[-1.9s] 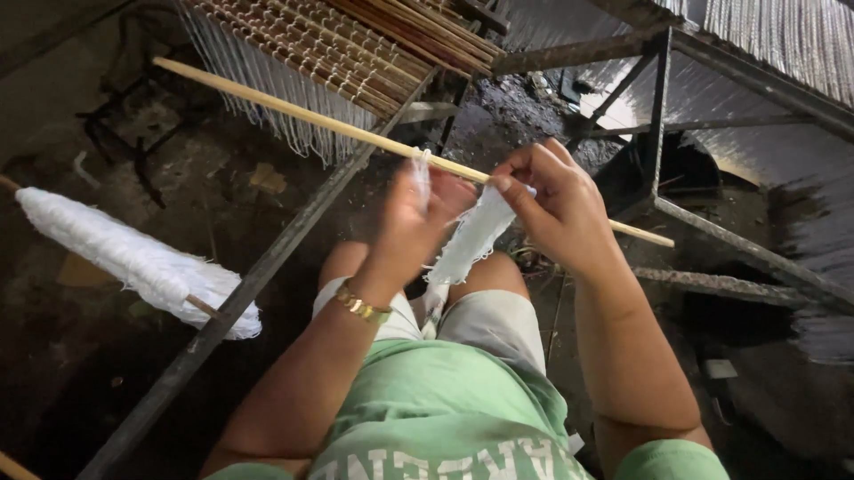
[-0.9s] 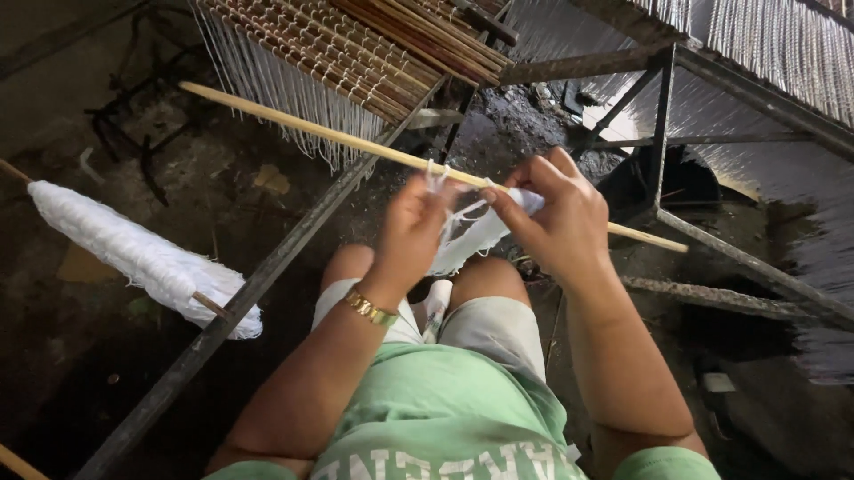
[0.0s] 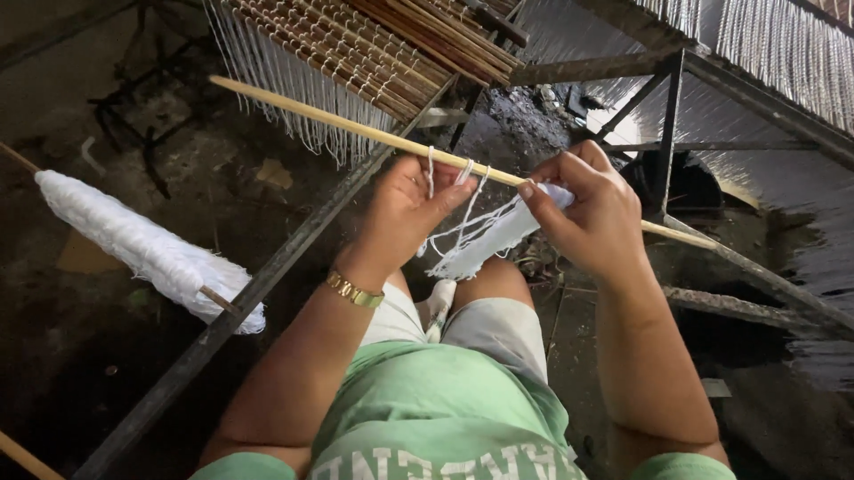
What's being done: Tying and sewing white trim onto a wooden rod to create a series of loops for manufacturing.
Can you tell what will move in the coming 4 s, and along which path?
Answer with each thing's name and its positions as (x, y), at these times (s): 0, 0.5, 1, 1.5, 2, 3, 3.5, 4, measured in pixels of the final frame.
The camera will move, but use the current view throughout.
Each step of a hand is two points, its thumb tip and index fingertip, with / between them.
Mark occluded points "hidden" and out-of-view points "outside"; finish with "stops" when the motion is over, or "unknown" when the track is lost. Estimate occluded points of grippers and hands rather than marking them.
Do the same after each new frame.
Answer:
pale wooden rod: (463, 163) (452, 152) (473, 147) (515, 73) outside (415, 82) stops
small bundle of white strings: (500, 233) (511, 238) (498, 218) (578, 200) (672, 123) (530, 204) (510, 207) (512, 212)
left hand: (476, 191)/(457, 173) (422, 157)/(438, 168) (343, 121)/(360, 112) (355, 137)/(379, 168) (387, 161)/(396, 176) (529, 167)/(533, 161) (522, 165)/(521, 157) (464, 126)/(471, 124)
right hand: (521, 190)/(535, 184) (522, 189)/(533, 186) (531, 182)/(544, 173) (618, 119)/(627, 114) outside (534, 146)/(554, 143) stops

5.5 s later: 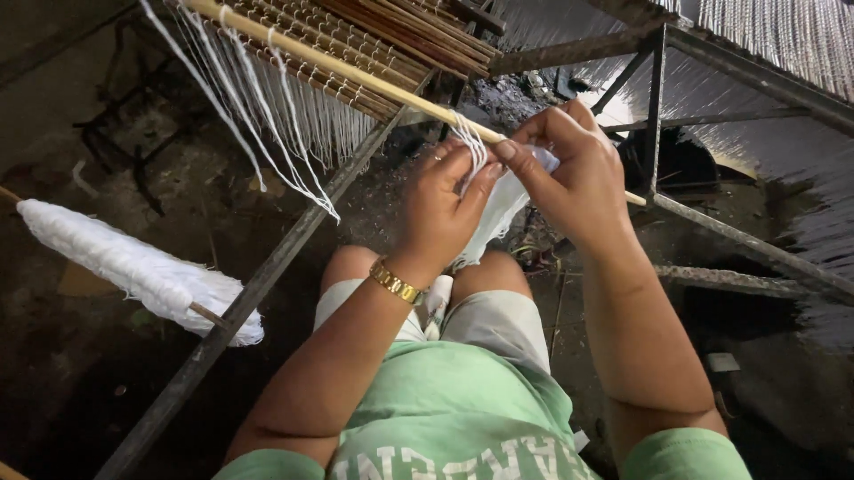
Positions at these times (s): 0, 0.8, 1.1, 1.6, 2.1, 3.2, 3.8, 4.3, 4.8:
pale wooden rod: (374, 84) (386, 84) (379, 69) (383, 69) outside (361, 62) (345, 67) (327, 70) (329, 61)
small bundle of white strings: (504, 203) (517, 203) (501, 203) (504, 188) (609, 143) (507, 197) stops
left hand: (495, 165)/(493, 162) (455, 136)/(439, 135) (409, 105)/(427, 133) (329, 86)/(339, 70) (360, 191)/(375, 204) (467, 125)/(471, 122) (485, 139)/(496, 141) (492, 155)/(491, 160) (397, 105)/(420, 112)
right hand: (503, 146)/(516, 143) (532, 141)/(546, 137) (518, 137)/(529, 130) (529, 133)/(538, 123) outside/(668, 17) (544, 129)/(551, 127) (532, 131)/(523, 118) (523, 138)/(540, 135) (540, 139)/(526, 122)

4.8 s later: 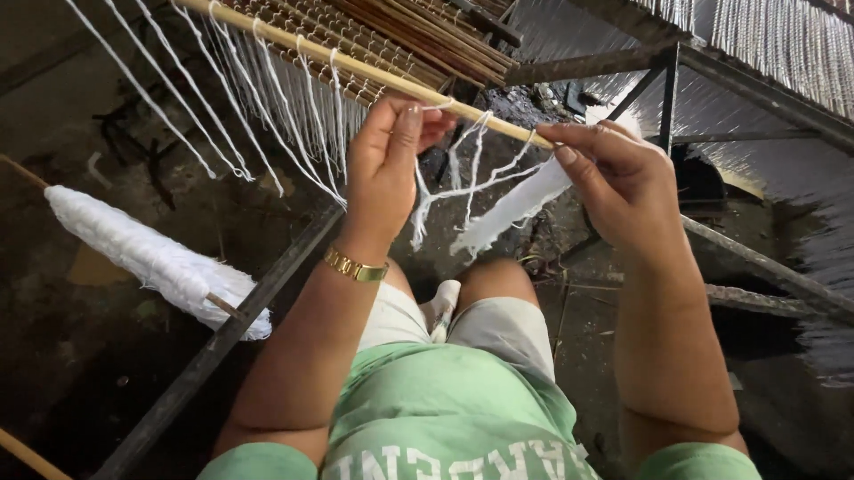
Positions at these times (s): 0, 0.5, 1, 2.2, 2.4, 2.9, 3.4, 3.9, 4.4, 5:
pale wooden rod: (358, 67) (365, 48) (366, 49) outside (328, 31) (310, 35) (319, 34) (310, 34) (195, 34) (138, 39)
small bundle of white strings: (520, 203) (521, 207) (519, 207) (570, 178) (560, 162) (514, 203) (502, 196) (507, 203) (595, 248) (517, 337)
left hand: (422, 112)/(443, 119) (435, 118)/(454, 124) (451, 120)/(443, 111) (443, 206)/(449, 213) (535, 160)/(532, 144) (492, 136)/(500, 143) (493, 143)/(500, 137) (487, 144)/(495, 131) (323, 82)/(344, 85) (285, 81)/(308, 81)
right hand: (558, 150)/(544, 133) (560, 143)/(540, 126) (561, 141)/(542, 122) (638, 69)/(631, 68) (604, 108)/(582, 114) (554, 136)/(549, 136) (557, 134)/(534, 125) (549, 147)/(525, 130) (685, 244)/(681, 241) (476, 294)/(478, 285)

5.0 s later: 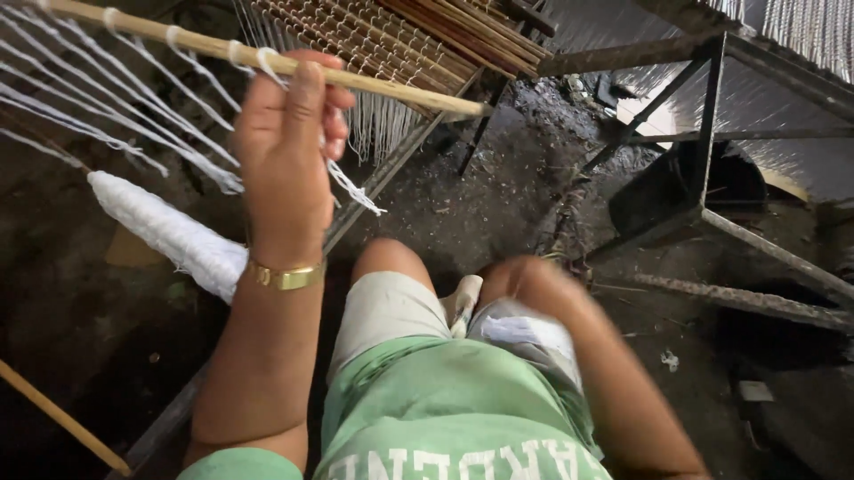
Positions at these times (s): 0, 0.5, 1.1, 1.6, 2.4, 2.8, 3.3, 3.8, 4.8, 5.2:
pale wooden rod: (173, 36) (213, 16) (246, 6) (228, 24) (310, 41) (334, 46) (347, 66) (339, 69) (373, 96) (373, 96)
small bundle of white strings: (528, 333) (528, 333) (528, 333) (528, 333) (528, 333) (528, 333) (528, 333) (528, 333) (528, 333) (545, 344)
brown wooden rod: hidden hidden hidden hidden hidden hidden hidden hidden (505, 33) (727, 275)
left hand: (314, 77)/(336, 77) (459, 130)/(476, 121) (480, 154)/(491, 135) (444, 131)/(451, 162) (402, 250)/(407, 270) (418, 278)/(419, 290) (412, 281)/(416, 289) (403, 279)/(406, 294) (445, 291)/(443, 296) (503, 345)/(509, 319)
right hand: (496, 293)/(499, 284) (489, 130)/(476, 109) (481, 133)/(495, 118) (531, 129)/(502, 117) outside (417, 89)/(408, 78) (409, 114)/(401, 102) (411, 111)/(405, 105) (543, 68)/(534, 67) (581, 246)/(586, 243)

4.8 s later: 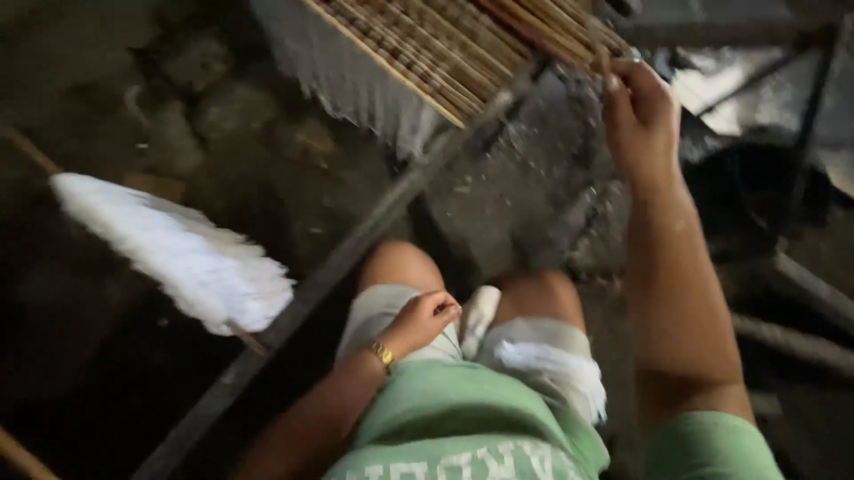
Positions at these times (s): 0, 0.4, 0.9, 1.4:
small bundle of white strings: (554, 367) (558, 373) (545, 326) (456, 305)
brown wooden rod: (567, 24) (803, 380) (789, 451) (841, 430)
left hand: (456, 311)/(453, 315) (512, 370)/(522, 341) (541, 327)/(545, 298) (472, 246)/(472, 217)
right hand: (612, 80)/(598, 73) (622, 303)/(629, 301) (623, 343)/(634, 342) (679, 391)/(664, 381)

